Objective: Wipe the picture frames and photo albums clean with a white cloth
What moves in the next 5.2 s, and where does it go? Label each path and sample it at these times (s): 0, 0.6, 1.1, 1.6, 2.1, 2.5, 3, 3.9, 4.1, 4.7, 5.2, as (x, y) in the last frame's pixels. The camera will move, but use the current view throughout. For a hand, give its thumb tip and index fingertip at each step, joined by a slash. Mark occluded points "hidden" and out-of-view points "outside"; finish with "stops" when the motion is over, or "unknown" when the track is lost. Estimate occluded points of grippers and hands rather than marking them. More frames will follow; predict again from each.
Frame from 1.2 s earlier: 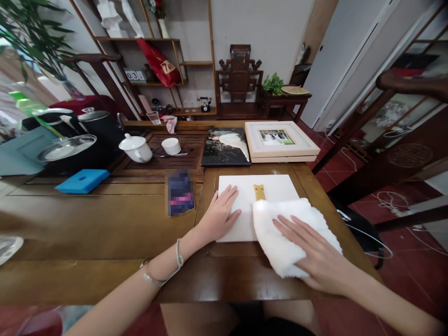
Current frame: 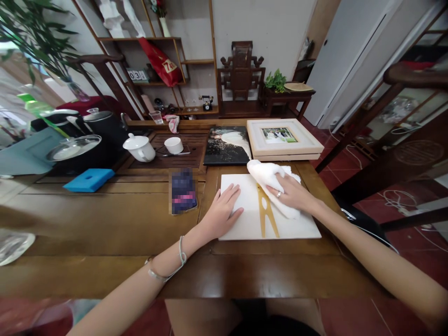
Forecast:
white cloth: (276, 185) (285, 228) (276, 183) (288, 203) (301, 212) (294, 192) (312, 230) (317, 240) (305, 205) (322, 239) (266, 199)
left hand: (241, 209)/(243, 191) (242, 209)/(243, 190) (241, 209)/(243, 191) (241, 209)/(243, 191) (241, 209)/(242, 191) (241, 209)/(243, 191) (241, 209)/(242, 191) (241, 209)/(243, 191) (241, 210)/(243, 191) (240, 206)/(243, 192) (230, 199)/(240, 187)
right hand: (268, 187)/(268, 183) (288, 240)/(285, 238) (270, 187)/(272, 184) (285, 210)/(285, 207) (301, 237)/(282, 227) (304, 211)/(290, 212) (312, 256)/(302, 257) (315, 261)/(310, 265) (294, 218)/(295, 219) (321, 247)/(303, 246) (244, 223)/(239, 214)

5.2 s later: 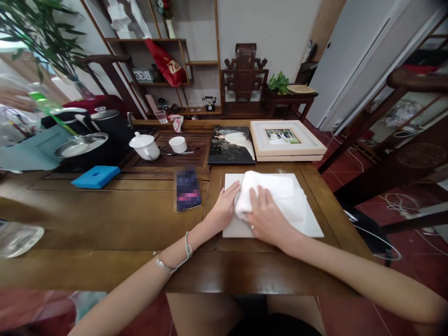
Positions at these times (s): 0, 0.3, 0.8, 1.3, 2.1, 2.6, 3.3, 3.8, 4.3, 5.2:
white cloth: (270, 198) (267, 235) (253, 183) (294, 183) (295, 194) (307, 211) (292, 233) (269, 230) (273, 192) (307, 224)
right hand: (247, 222)/(243, 213) (240, 259)/(238, 246) (245, 180)/(243, 184) (291, 196)/(284, 196) (287, 207)/(277, 199) (297, 216)/(288, 211) (304, 263)/(290, 266) (249, 252)/(246, 247) (264, 192)/(257, 193) (307, 252)/(294, 251)

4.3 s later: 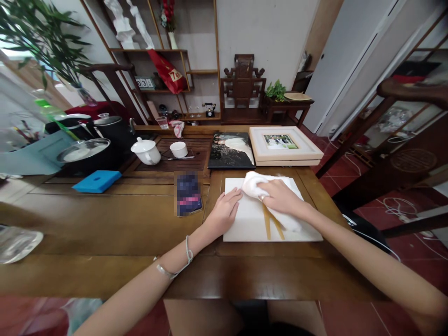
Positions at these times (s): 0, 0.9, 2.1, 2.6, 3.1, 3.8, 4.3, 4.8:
white cloth: (272, 196) (305, 228) (311, 229) (268, 223) (304, 195) (294, 201) (298, 193) (301, 245)
white wedding photo plaque with gold stand: (267, 209) (267, 209) (267, 209) (267, 209) (272, 207) (268, 207) (266, 190) (277, 184)
left hand: (236, 203)/(245, 196) (236, 204)/(244, 197) (237, 203)/(244, 196) (231, 198)/(240, 196) (237, 201)/(234, 188) (231, 189)/(231, 179) (215, 178)/(221, 169) (231, 217)/(238, 202)
right hand: (263, 195)/(256, 196) (307, 255)/(294, 255) (304, 236)/(293, 232) (281, 253)/(262, 253) (302, 211)/(289, 207) (272, 243)/(272, 216) (292, 215)/(289, 217) (307, 200)/(313, 204)

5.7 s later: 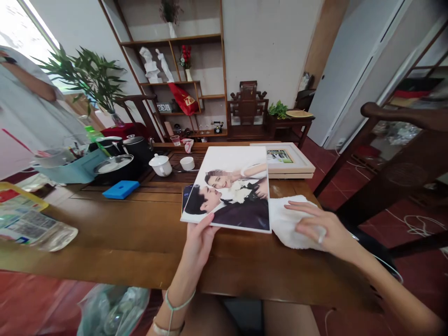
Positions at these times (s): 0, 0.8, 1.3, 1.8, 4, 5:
white cloth: (295, 221) (301, 219) (301, 219) (301, 219) (301, 219) (281, 191)
white wedding photo plaque with gold stand: (231, 188) (223, 166) (221, 158) (225, 151) (231, 163) (233, 164)
black wedding photo plaque: hidden hidden hidden hidden (209, 250) (256, 231)
left hand: (216, 211)/(204, 193) (222, 187)/(215, 176) unknown
right hand: (292, 233)/(292, 234) (234, 177)/(236, 171) (230, 171)/(234, 166) (236, 164)/(239, 159) (247, 165)/(243, 165) (284, 205)/(273, 190)

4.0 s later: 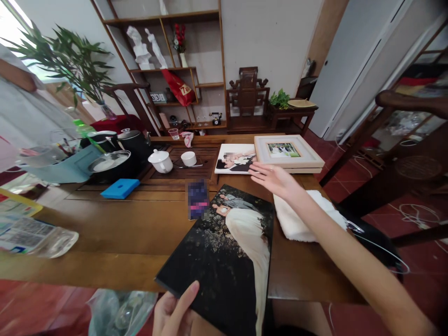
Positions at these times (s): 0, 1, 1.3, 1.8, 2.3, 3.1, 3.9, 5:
white cloth: (305, 216) (294, 188) (292, 197) (290, 197) (292, 195) (290, 197) (285, 202) (296, 194)
black wedding photo plaque: (224, 254) (271, 232) (263, 212) (260, 208) (265, 209) stops
left hand: (202, 283)/(196, 278) (239, 218)/(233, 215) (237, 198)/(234, 194) (239, 204)/(228, 189) (237, 200)/(235, 188) (237, 201)/(239, 190) (240, 202)/(238, 190) (232, 200)/(239, 190)
right hand: (257, 161)/(252, 161) (297, 203)/(286, 188) (292, 211)/(282, 196) (285, 209)/(278, 198) (284, 208)/(280, 195) (287, 210)/(277, 193) (283, 220)/(267, 202) (291, 204)/(281, 188)

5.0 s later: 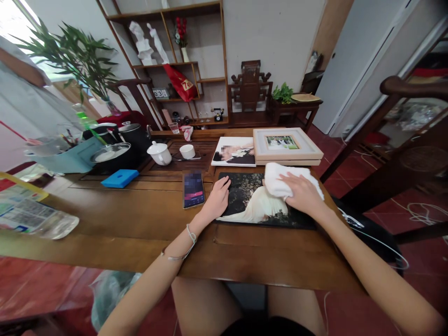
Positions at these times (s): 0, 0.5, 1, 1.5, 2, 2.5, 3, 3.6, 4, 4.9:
white cloth: (292, 185) (262, 199) (268, 207) (298, 189) (281, 192) (260, 182) (286, 186) (298, 188) (261, 206) (265, 197)
right hand: (286, 195)/(276, 179) (270, 218)/(249, 202) (263, 228)/(249, 206) (285, 199)/(279, 185) (272, 205)/(265, 186) (249, 194)/(244, 178) (273, 199)/(269, 181) (283, 193)/(281, 183) (260, 225)/(245, 204) (248, 199)/(250, 190)

